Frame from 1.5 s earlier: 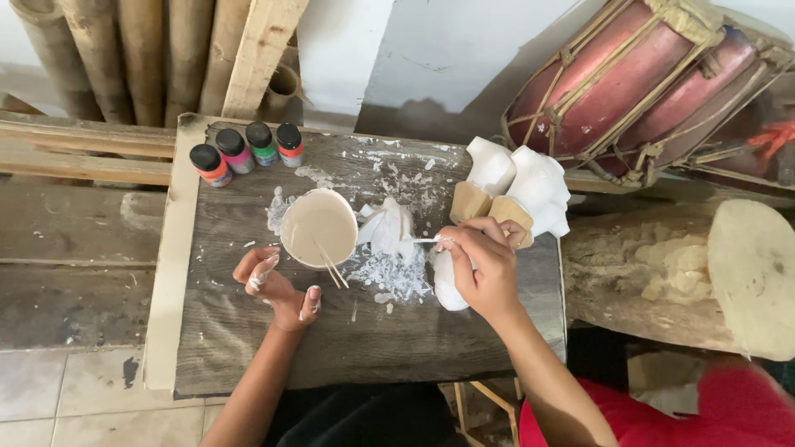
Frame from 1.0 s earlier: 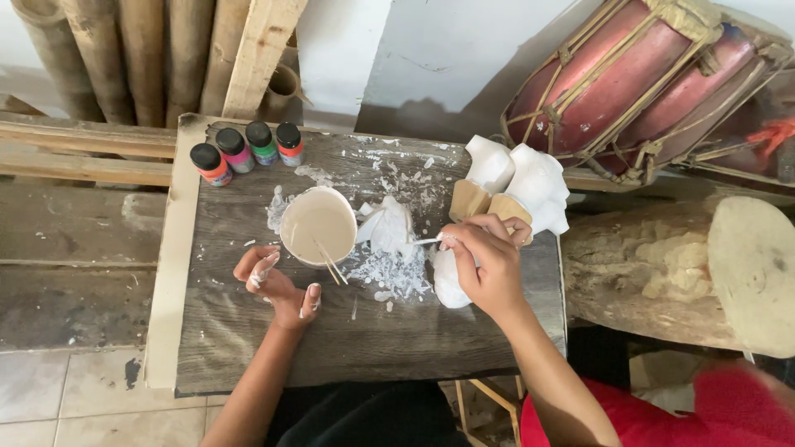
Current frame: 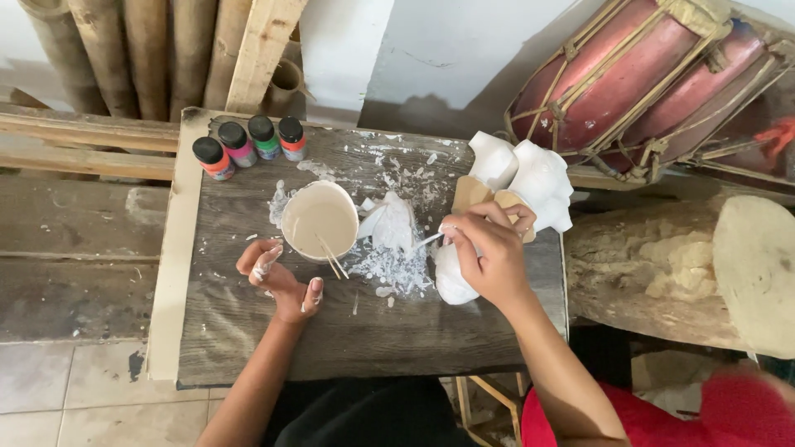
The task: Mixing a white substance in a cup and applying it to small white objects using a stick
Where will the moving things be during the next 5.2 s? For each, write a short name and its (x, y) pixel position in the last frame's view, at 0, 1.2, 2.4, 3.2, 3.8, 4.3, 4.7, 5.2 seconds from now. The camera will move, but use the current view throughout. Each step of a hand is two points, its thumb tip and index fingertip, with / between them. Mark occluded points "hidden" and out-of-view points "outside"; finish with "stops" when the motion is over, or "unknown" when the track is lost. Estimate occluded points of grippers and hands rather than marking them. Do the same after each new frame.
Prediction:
thin white-coated stick: (431, 238) (426, 228) (421, 222) (414, 219) (411, 221) (422, 230) (425, 226) (431, 227)
right hand: (450, 221)/(438, 230) (442, 213)/(432, 223) (434, 209)/(424, 213) (424, 209)/(411, 210) (421, 214)/(412, 220) (429, 218)/(420, 218) (439, 209)/(432, 215) (446, 200)/(436, 205)

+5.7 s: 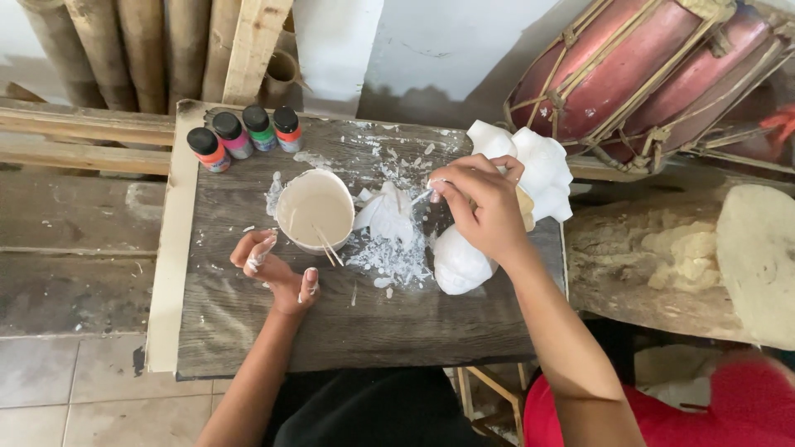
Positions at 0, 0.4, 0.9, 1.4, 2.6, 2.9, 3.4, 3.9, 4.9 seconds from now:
thin white-coated stick: (422, 196) (414, 173) (335, 196) (340, 214) (429, 195) (422, 204) (415, 207) (412, 210) (411, 194)
paper cup of white mixture: (316, 211) (316, 211) (317, 216) (330, 230) (314, 211) stops
left hand: (315, 276)/(269, 246) (336, 262)/(268, 242) (349, 249)/(270, 221) (356, 263)/(283, 237) (351, 247)/(275, 236) stops
right hand: (440, 181)/(432, 188) (463, 160)/(444, 165) (343, 190)/(337, 193) (345, 211)/(353, 211) (455, 175)/(447, 182) (441, 183)/(435, 189) (427, 192)/(422, 197) (421, 194)/(413, 200) (423, 182)/(415, 183)

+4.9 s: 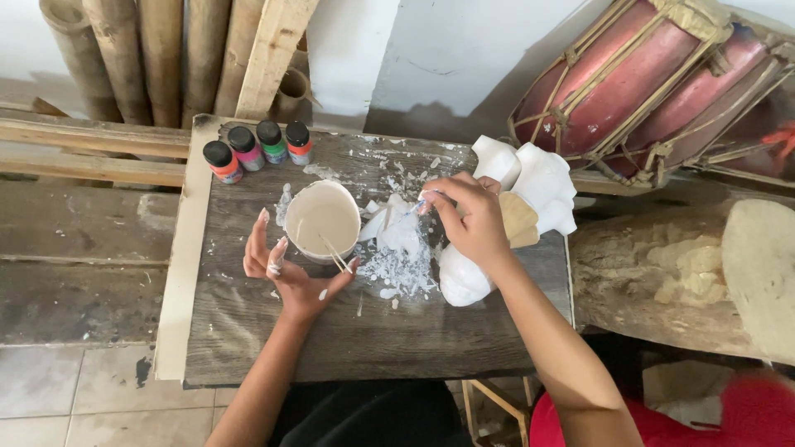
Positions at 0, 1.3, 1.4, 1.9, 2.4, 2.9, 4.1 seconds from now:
thin white-coated stick: (417, 206) (424, 198) (423, 198) (422, 201) (418, 206) (419, 208) (432, 198)
right hand: (429, 194)/(421, 195) (438, 186)/(429, 186) (438, 186)/(429, 187) (432, 191)/(427, 191) (425, 193)/(419, 196) (425, 196)/(418, 200) (451, 180)/(443, 186)

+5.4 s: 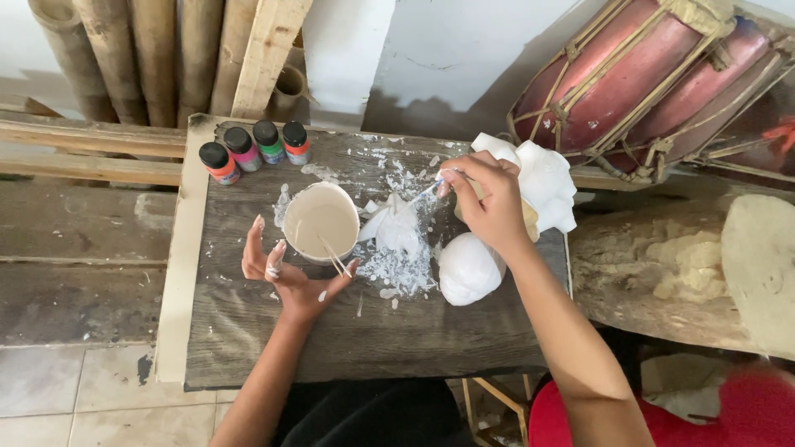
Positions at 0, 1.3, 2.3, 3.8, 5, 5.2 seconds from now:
thin white-coated stick: (426, 191) (424, 187) (435, 195) (435, 220) (429, 241) (428, 242)
right hand: (449, 169)/(438, 179) (449, 163)/(439, 169) (458, 165)/(448, 173) (450, 195)/(441, 203) (443, 223)/(436, 226) (441, 225)/(432, 229)

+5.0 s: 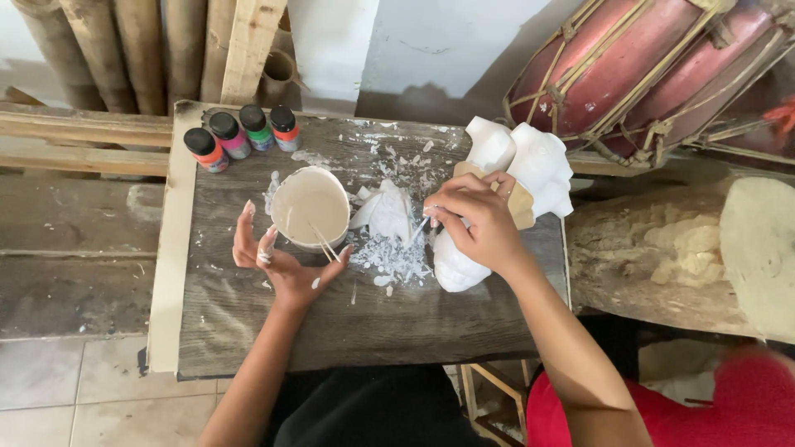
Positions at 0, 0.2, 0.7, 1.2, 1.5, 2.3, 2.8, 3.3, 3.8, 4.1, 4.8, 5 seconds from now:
thin white-coated stick: (421, 226) (420, 227) (414, 220) (410, 216) (408, 212) (412, 196) (413, 186) (407, 186) (409, 186) (408, 188) (401, 172) (398, 175)
right hand: (435, 207)/(427, 210) (433, 210)/(424, 213) (423, 208)/(417, 215) (419, 204)/(413, 210) (418, 199)/(411, 204) (424, 183)/(414, 189) (427, 172)/(418, 176) (417, 173)/(409, 180) (421, 171)/(412, 175) (416, 175)/(409, 180) (409, 156)/(403, 163) (405, 158)/(404, 172)

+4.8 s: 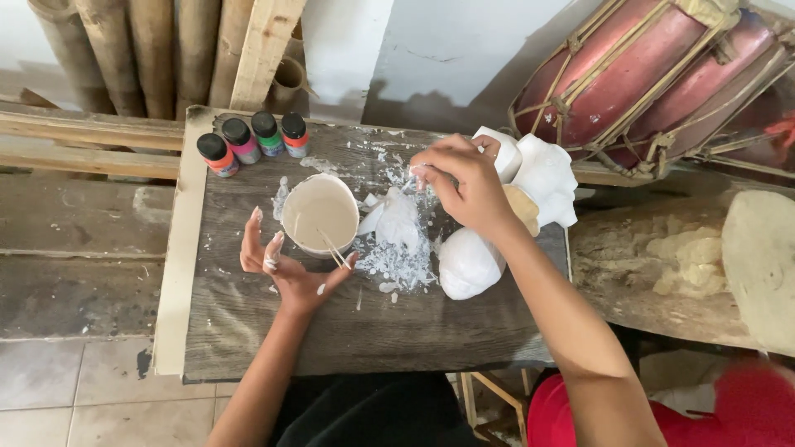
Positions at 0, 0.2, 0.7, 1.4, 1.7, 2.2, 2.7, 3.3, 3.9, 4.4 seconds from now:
thin white-coated stick: (410, 181) (407, 184) (409, 186) (401, 195) (395, 201) (413, 193) (426, 187) (432, 188) (432, 177) (440, 178)
right hand: (419, 166)/(413, 172) (415, 167)/(413, 181) (414, 169)/(409, 179) (403, 182)/(397, 189) (399, 193)/(394, 197) (422, 177)/(416, 185) (438, 169)/(431, 172) (446, 160)/(440, 166) (448, 147)/(442, 149) (454, 143)/(450, 149)

